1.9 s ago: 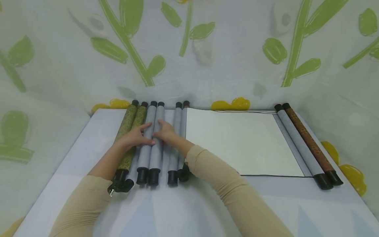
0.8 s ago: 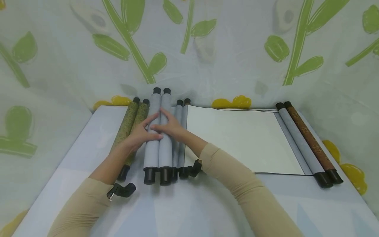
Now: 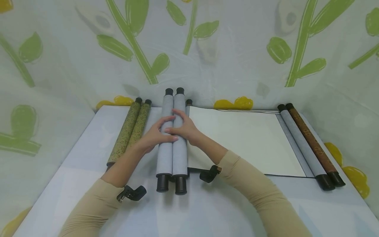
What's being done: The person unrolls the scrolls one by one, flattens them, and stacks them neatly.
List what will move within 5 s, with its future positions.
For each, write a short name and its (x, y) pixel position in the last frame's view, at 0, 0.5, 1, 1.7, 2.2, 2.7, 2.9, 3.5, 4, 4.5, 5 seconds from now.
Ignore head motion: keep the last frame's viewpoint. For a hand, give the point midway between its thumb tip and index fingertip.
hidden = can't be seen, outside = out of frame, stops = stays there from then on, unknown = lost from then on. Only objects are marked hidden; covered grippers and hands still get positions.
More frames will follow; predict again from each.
gray scroll with black end caps: (174, 137) (185, 137) (199, 137) (208, 139) stops
left hand: (174, 127) (187, 126) (200, 126) (204, 128) (207, 130) (202, 130) (201, 129) (197, 128) (195, 127) (191, 128) (191, 128)
right hand: (168, 119) (181, 118) (197, 118) (211, 120) (208, 123) (216, 122) (216, 121) (218, 122) (219, 121) (223, 122) (224, 122)

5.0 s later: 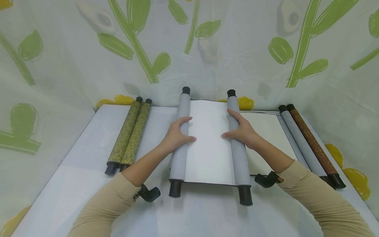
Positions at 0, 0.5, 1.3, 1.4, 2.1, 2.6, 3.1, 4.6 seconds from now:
left hand: (191, 128) (186, 127) (181, 127) (179, 126) (177, 127) (173, 125) (172, 128) (167, 130)
right hand: (225, 122) (231, 122) (234, 122) (235, 122) (240, 122) (245, 121) (247, 122) (252, 123)

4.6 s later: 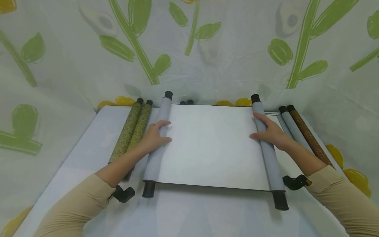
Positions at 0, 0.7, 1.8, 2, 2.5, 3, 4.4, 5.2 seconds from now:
gray scroll with black end caps: (213, 145) (213, 144) (213, 144) (213, 144) (210, 144) (213, 144) (228, 143) (227, 142)
left hand: (167, 130) (163, 127) (160, 130) (160, 130) (154, 127) (157, 129) (167, 127) (166, 131)
right hand: (252, 124) (257, 124) (260, 125) (259, 126) (263, 124) (265, 127) (282, 128) (285, 130)

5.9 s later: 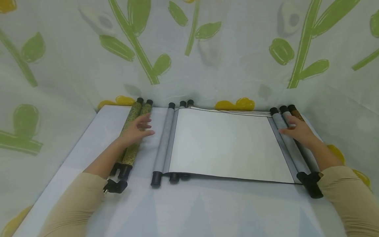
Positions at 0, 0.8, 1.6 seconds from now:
left hand: (150, 122) (124, 111) (124, 124)
right hand: (283, 122) (260, 116) (231, 107)

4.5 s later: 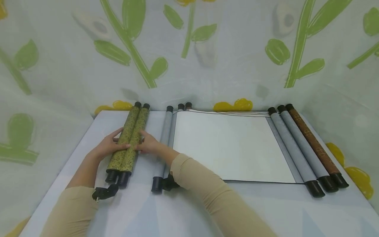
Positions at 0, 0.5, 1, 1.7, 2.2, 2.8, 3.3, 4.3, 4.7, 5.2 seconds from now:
green patterned scroll: (130, 141) (131, 143) (129, 144) (145, 143) (157, 140) (175, 137) (193, 135) (208, 145) (209, 143) (209, 141)
left hand: (124, 137) (125, 138) (123, 140) (141, 138) (154, 134) (173, 133) (192, 132) (203, 139) (208, 136) (203, 137)
right hand: (134, 139) (132, 140) (130, 139) (144, 131) (154, 128) (173, 125) (190, 124) (211, 132) (210, 130) (214, 130)

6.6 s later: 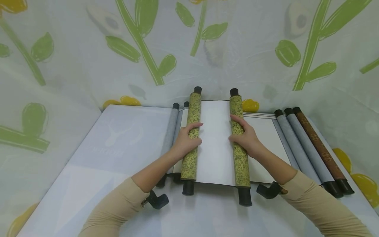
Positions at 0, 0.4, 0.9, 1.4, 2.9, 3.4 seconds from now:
left hand: (200, 133) (201, 134) (195, 132) (194, 133) (180, 131) (180, 132)
right hand: (229, 126) (230, 126) (234, 127) (233, 127) (242, 127) (243, 127)

